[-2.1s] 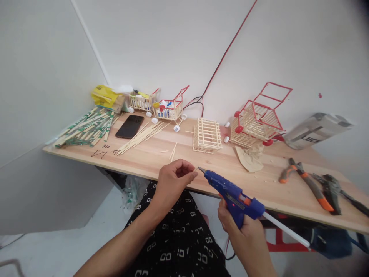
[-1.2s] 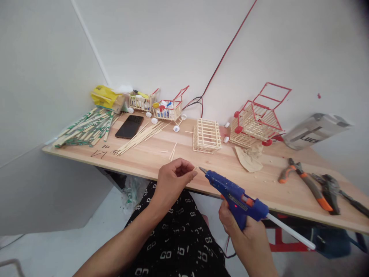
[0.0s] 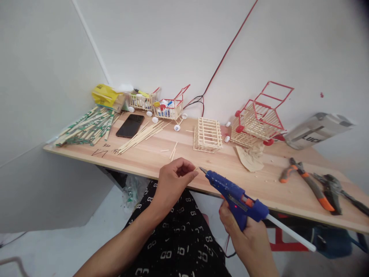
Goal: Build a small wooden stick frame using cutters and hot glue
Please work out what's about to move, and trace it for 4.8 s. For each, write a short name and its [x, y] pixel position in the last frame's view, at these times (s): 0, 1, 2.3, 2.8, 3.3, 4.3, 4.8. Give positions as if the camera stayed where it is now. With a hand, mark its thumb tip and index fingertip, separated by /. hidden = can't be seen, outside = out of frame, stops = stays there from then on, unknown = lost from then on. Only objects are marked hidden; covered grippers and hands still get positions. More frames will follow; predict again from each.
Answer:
blue hot glue gun: [236, 199] [237, 199] [338, 180] [353, 186] [302, 171] [311, 176] [311, 176]
short wooden stick: [195, 168] [197, 171] [194, 161] [192, 162] [186, 161] [191, 162] [195, 164]
left hand: [197, 172]/[194, 172] [199, 174]/[195, 173] [196, 167]/[191, 163] [194, 168]/[188, 163] [187, 166]/[183, 163] [191, 165]/[188, 163] [196, 166]/[193, 167]
right hand: [223, 206]/[220, 212] [222, 207]/[220, 213] [321, 189]/[337, 185] [341, 190]/[361, 194] [291, 172]/[307, 173] [191, 167]/[190, 166] [192, 167]/[187, 169]

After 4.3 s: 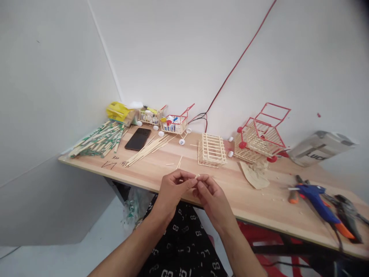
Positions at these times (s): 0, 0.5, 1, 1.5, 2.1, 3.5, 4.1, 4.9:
short wooden stick: [197, 177] [202, 179] [206, 185] [215, 181] [220, 179] stops
longer wooden stick: [179, 165] [179, 165] [179, 165] [181, 169] [183, 173] [202, 181] [205, 182] [206, 182]
left hand: [198, 180]/[195, 178] [203, 182]/[199, 182] [206, 188]/[203, 189] [184, 178]/[186, 178] [175, 177]/[176, 179] [197, 190]/[202, 189] [199, 191]/[203, 189] [203, 192]/[205, 191]
right hand: [198, 183]/[196, 181] [199, 182]/[194, 184] [202, 187]/[200, 188] [214, 183]/[213, 185] [220, 180]/[217, 182] [225, 178]/[221, 178] stops

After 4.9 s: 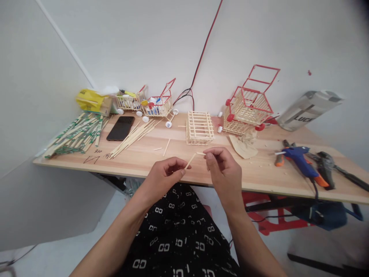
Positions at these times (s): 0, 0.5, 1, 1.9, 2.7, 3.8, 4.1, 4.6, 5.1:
left hand: [187, 171]/[190, 169] [185, 170]/[188, 168] [182, 170]/[187, 167] [178, 167]/[185, 163] [182, 158]/[185, 160] stops
right hand: [209, 154]/[205, 154] [207, 154]/[204, 153] [208, 156]/[204, 155] [208, 156]/[204, 155] [203, 155]/[200, 154] [201, 156]/[199, 156] stops

